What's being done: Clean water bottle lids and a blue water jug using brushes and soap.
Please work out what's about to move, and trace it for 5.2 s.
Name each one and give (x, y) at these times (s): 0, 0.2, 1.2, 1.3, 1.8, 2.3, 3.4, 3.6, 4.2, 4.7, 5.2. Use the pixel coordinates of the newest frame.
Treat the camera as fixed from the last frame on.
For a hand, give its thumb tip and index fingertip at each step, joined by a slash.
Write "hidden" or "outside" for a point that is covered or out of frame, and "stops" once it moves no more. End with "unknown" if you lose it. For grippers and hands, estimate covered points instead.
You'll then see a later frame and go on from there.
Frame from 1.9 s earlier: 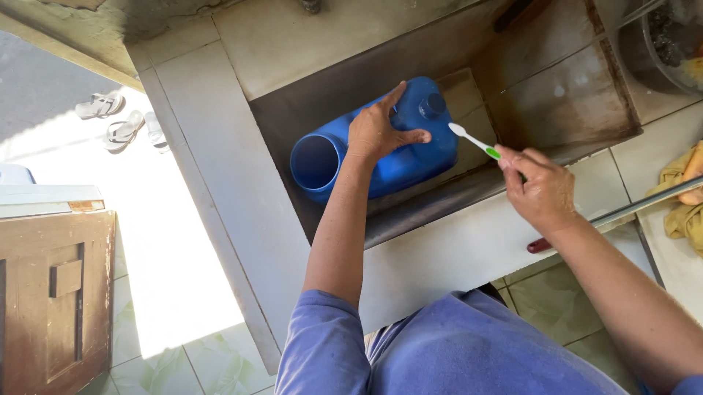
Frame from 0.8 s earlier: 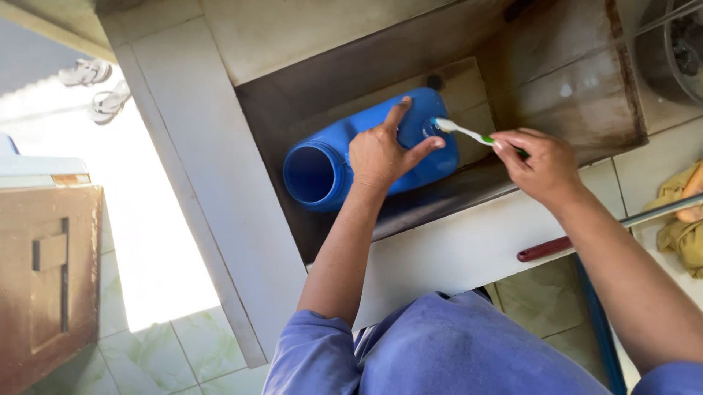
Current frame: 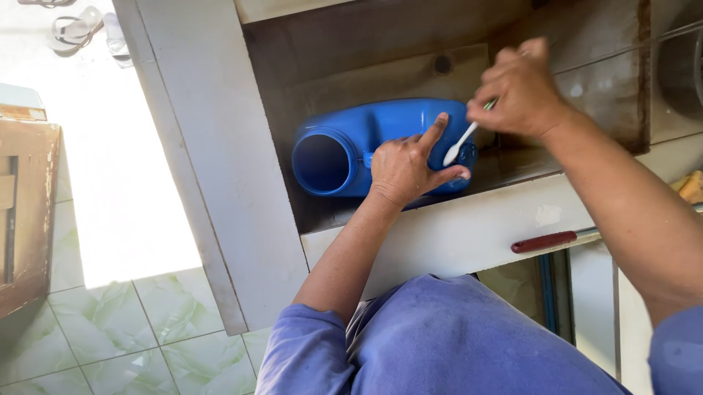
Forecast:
blue plastic water jug: (384, 146) (382, 145) (387, 121) (394, 103) (420, 92) (415, 95) (435, 101) (443, 98) (447, 101) (503, 99) (545, 94)
white and green toothbrush: (472, 127) (479, 113) (496, 99) (508, 81) (453, 107) (516, 74) (465, 109) (525, 72) (521, 77) (528, 121) (564, 116)
left hand: (469, 177)/(444, 114) (469, 178)/(443, 114) (460, 141)/(432, 81) (459, 115)/(431, 57) (461, 41)/(444, 4) (441, 30)/(437, 14) (440, 26)/(441, 78) (440, 16)/(461, 77) (438, 14)/(476, 76) outside/(544, 75) outside/(581, 84)
right hand: (483, 100)/(498, 100) (483, 90)/(500, 92) (486, 95)/(497, 107) (504, 79)/(510, 97) (467, 105)/(450, 135) (519, 76)/(520, 79) (486, 103)/(486, 115) (511, 94)/(505, 91) (505, 105)/(509, 108) (545, 119)/(547, 124) (590, 114)/(592, 124)

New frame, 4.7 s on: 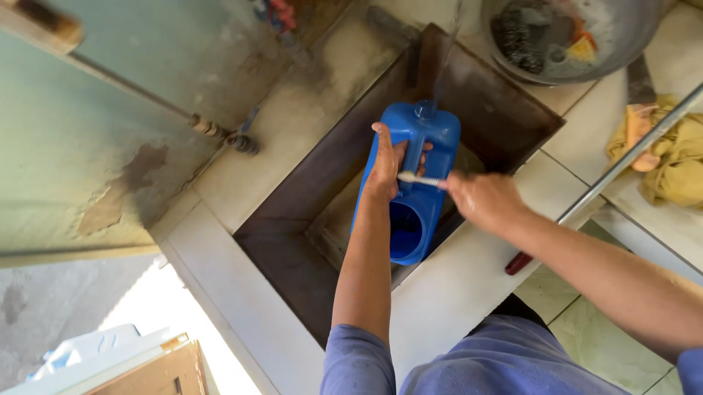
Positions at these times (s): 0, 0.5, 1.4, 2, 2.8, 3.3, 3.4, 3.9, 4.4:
blue plastic water jug: (412, 181) (444, 157) (413, 177) (431, 160) (442, 155) (443, 151) (442, 145) (448, 144) (442, 143)
white and green toothbrush: (440, 183) (468, 161) (494, 125) (453, 155) (462, 148) (446, 148) (465, 154) (470, 147) (485, 118)
left hand: (371, 123)/(430, 149) (418, 88)/(466, 133) (404, 122)/(412, 155) (420, 94)/(447, 125) (458, 122)/(438, 130) (451, 174)/(414, 125) stops
right hand: (447, 176)/(457, 176) (482, 151)/(494, 152) (487, 131)/(490, 131) (460, 150)/(466, 153) (464, 151)/(471, 156) (453, 151)/(462, 151) (472, 156)/(475, 157) (476, 141)/(480, 147) (483, 134)/(483, 138)

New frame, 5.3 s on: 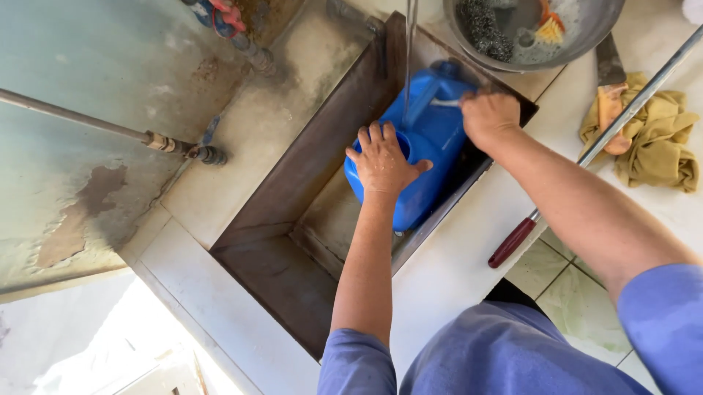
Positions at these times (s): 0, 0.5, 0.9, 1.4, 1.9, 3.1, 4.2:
blue plastic water jug: (415, 144) (411, 143) (409, 144) (409, 142) (410, 143) (429, 136) (397, 175)
white and green toothbrush: (464, 103) (459, 104) (458, 112) (422, 134) (434, 137) (400, 175) (461, 122)
left hand: (429, 169)/(384, 125) (430, 167)/(384, 121) (430, 163)/(383, 121) (428, 160)/(381, 117) (428, 160)/(376, 118) (381, 135)/(381, 119) (458, 77)/(427, 76)
right hand: (461, 107)/(462, 105) (457, 112)/(460, 111) (459, 121)/(460, 120) (427, 137)/(431, 143) (437, 136)/(442, 145) (403, 177)/(388, 191) (467, 133)/(464, 129)

